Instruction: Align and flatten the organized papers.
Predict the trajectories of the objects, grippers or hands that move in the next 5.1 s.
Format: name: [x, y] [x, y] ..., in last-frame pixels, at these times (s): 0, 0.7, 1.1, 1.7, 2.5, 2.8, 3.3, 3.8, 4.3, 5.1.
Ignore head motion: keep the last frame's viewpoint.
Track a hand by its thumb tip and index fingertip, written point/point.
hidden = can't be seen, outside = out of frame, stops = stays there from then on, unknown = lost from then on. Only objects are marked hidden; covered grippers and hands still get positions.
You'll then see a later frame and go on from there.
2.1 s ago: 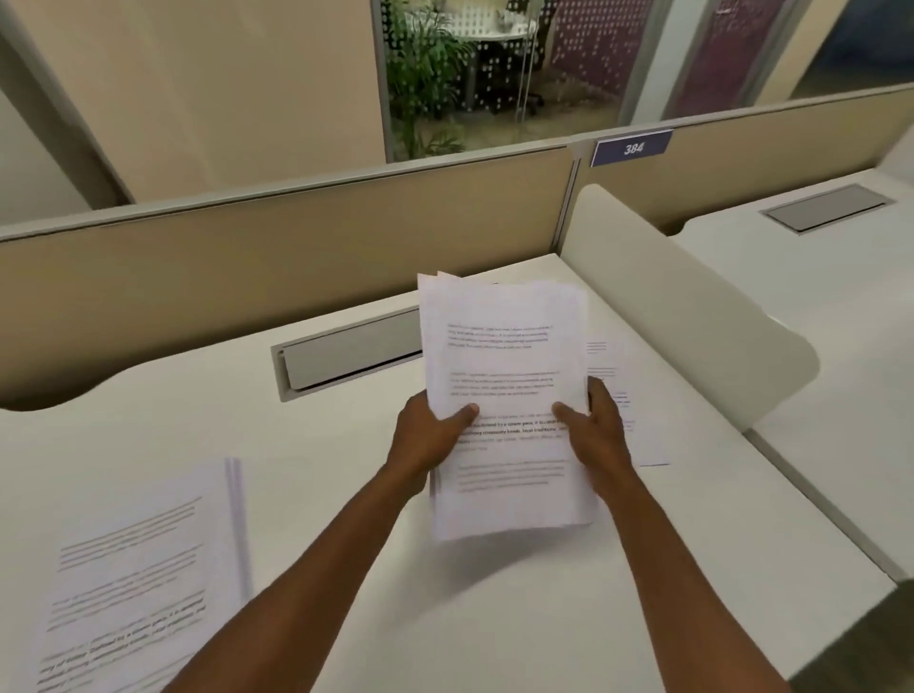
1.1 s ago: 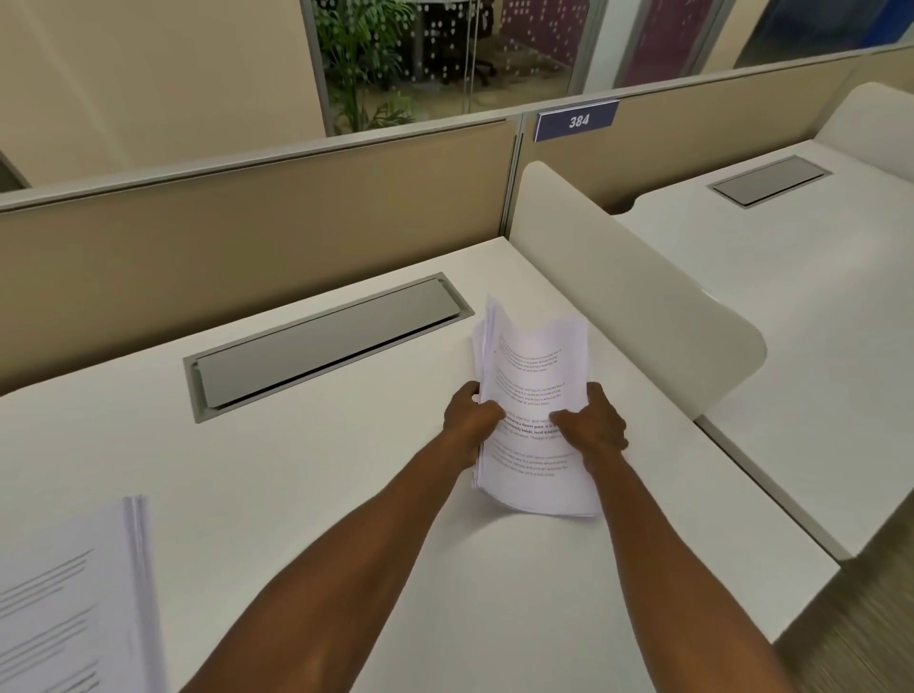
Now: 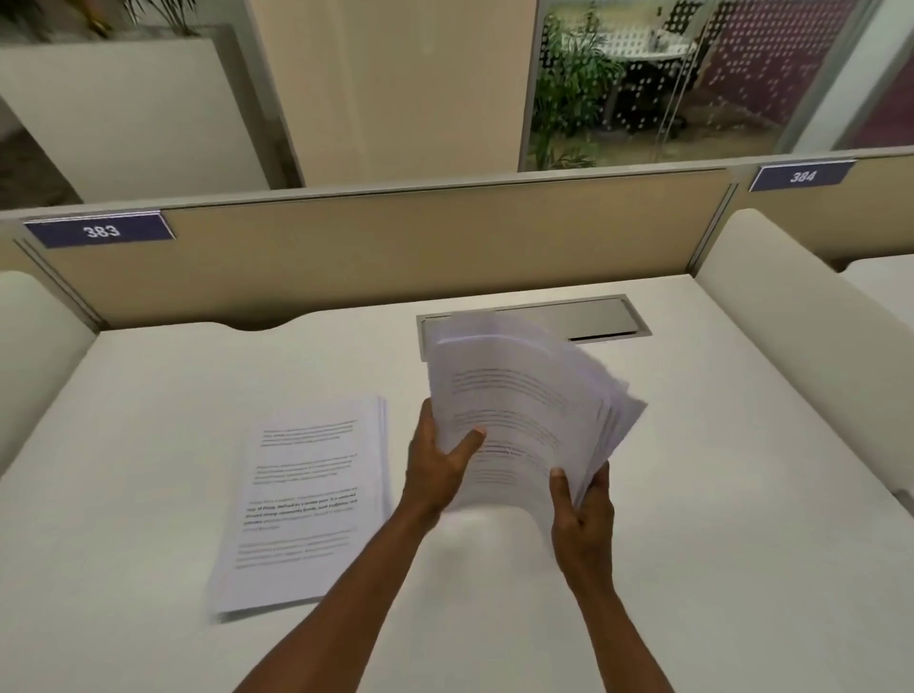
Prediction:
stack of printed white papers: [517, 421] [315, 477] [307, 488] [319, 484] [308, 485] [308, 478] [278, 431] [263, 415] [229, 412] [234, 416]
left hand: [481, 427]/[461, 398] [269, 447]/[261, 447] [276, 469]/[234, 466] [288, 461]/[258, 449] [273, 464]/[245, 456] [266, 466]/[257, 453] [238, 442]/[224, 414] [222, 423]/[205, 384] [159, 381]/[142, 346] [139, 346]/[136, 359]
right hand: [556, 467]/[571, 438] [356, 465]/[374, 436] [335, 473]/[376, 456] [337, 444]/[375, 452] [340, 454]/[367, 438] [345, 442]/[356, 432] [308, 433]/[342, 395] [291, 377]/[352, 351] [336, 339]/[325, 341] [315, 326]/[324, 326]

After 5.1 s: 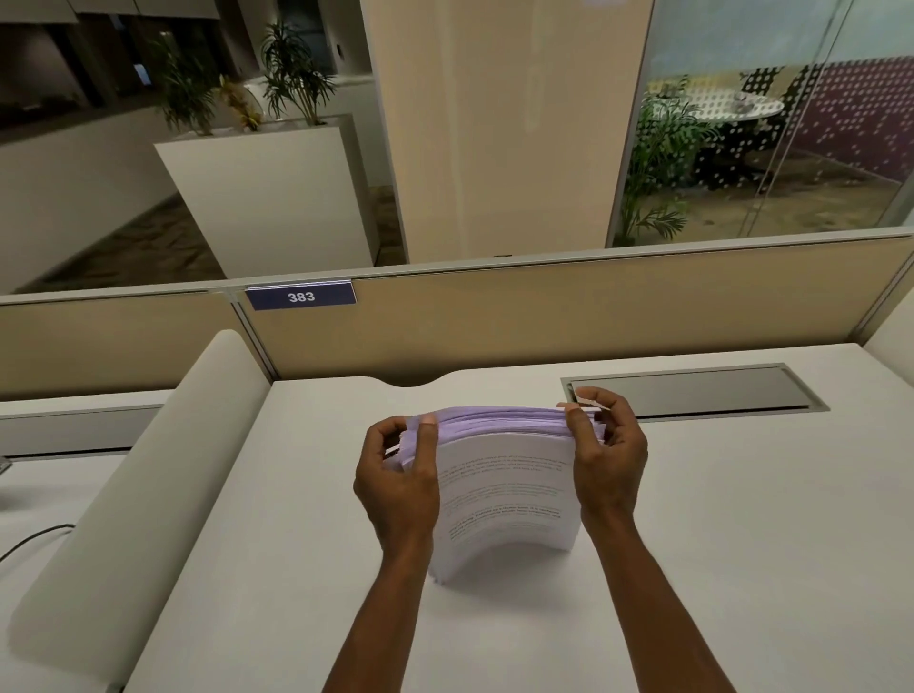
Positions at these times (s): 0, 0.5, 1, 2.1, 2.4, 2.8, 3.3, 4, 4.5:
stack of printed white papers: [503, 486] [507, 491] [509, 486] [508, 497] [498, 516] [502, 521] [498, 511] [466, 521] [468, 539]
left hand: [426, 414]/[416, 425] [436, 425]/[437, 425] [475, 446]/[453, 433] [475, 512]/[453, 493] [464, 540]/[435, 503] [461, 544]/[431, 514] [460, 529]/[431, 513] [424, 536]/[408, 517] [425, 537]/[391, 490]
right hand: [577, 402]/[572, 401] [567, 409]/[559, 406] [625, 429]/[562, 430] [531, 524]/[561, 502] [533, 554]/[567, 520] [536, 556]/[567, 522] [538, 542]/[553, 516] [508, 537]/[521, 510] [521, 531]/[536, 495]

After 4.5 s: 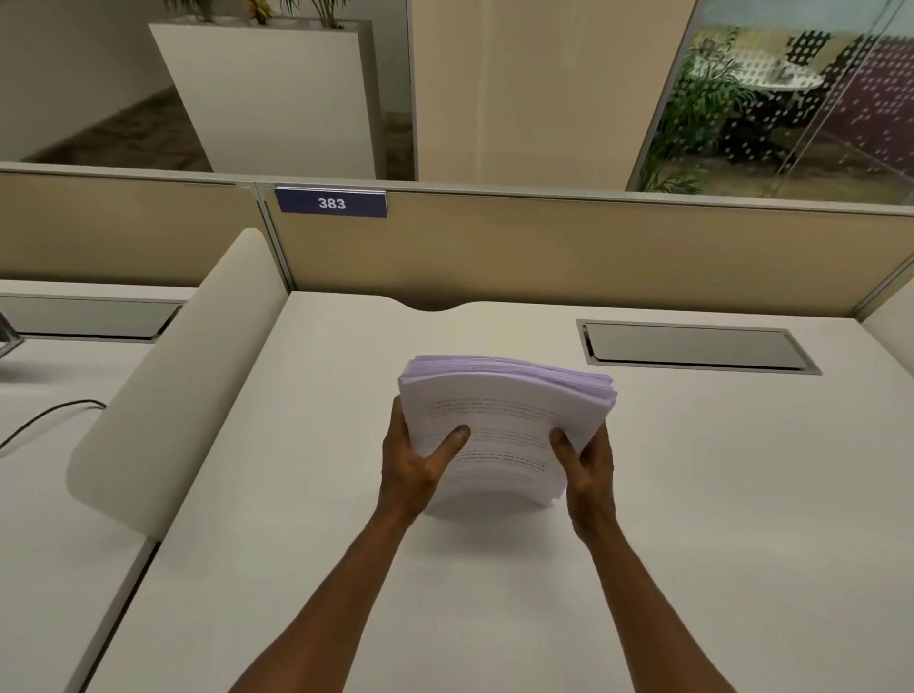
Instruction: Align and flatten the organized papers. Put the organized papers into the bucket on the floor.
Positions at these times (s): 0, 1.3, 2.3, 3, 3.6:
stack of printed white papers: [501, 436] [441, 477] outside outside outside
left hand: [463, 429]/[430, 387] [391, 483]/[394, 463] outside outside outside
right hand: [553, 431]/[565, 404] [502, 440]/[495, 452] outside outside outside

